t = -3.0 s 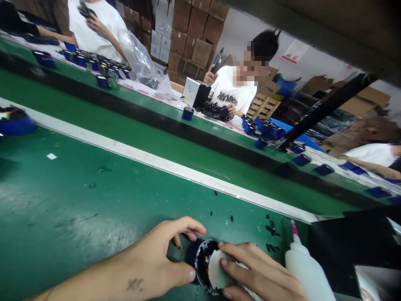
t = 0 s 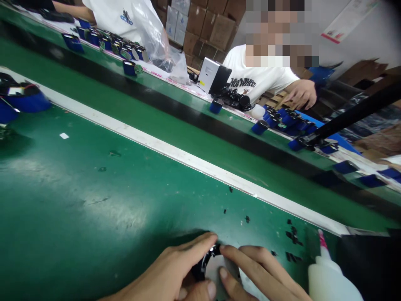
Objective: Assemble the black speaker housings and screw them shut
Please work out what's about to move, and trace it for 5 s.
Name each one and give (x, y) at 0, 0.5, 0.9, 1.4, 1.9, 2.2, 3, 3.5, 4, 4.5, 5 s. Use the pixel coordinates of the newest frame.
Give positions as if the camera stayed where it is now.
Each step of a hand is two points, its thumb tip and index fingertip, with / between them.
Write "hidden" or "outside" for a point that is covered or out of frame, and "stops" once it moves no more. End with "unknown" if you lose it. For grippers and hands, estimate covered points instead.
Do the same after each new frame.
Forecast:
round blue-black speaker housing: (212, 268) (214, 266) (216, 264) (218, 262) (218, 263) (217, 264) (215, 265) (214, 264) (216, 267) stops
silver metal disc: (219, 274) (221, 270) (222, 266) (223, 262) (222, 262) (222, 263) (223, 266) (222, 265) (224, 270) (227, 273) (228, 273)

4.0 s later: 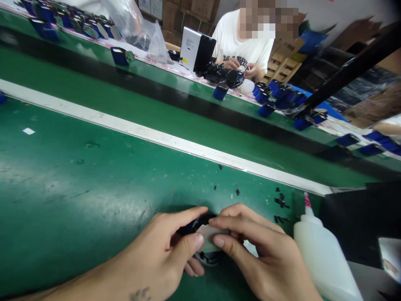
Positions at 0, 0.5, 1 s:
right hand: (217, 234)/(204, 227) (217, 227)/(205, 225) (217, 225)/(204, 225)

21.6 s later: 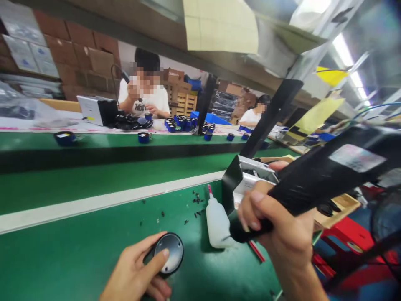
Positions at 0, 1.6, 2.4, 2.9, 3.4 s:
round blue-black speaker housing: (166, 256) (172, 264) hidden hidden (172, 258)
round black speaker cover: (169, 253) (175, 260) hidden hidden (174, 255)
black electric screwdriver: (316, 180) (318, 183) (188, 204) (319, 176) (303, 170)
left hand: (178, 245)/(170, 235) (174, 281)/(173, 238) (177, 278)/(176, 256) unknown
right hand: (249, 187)/(267, 164) (268, 185)/(285, 171) (143, 220)/(167, 208) (283, 175)/(302, 172) (269, 173)/(285, 164)

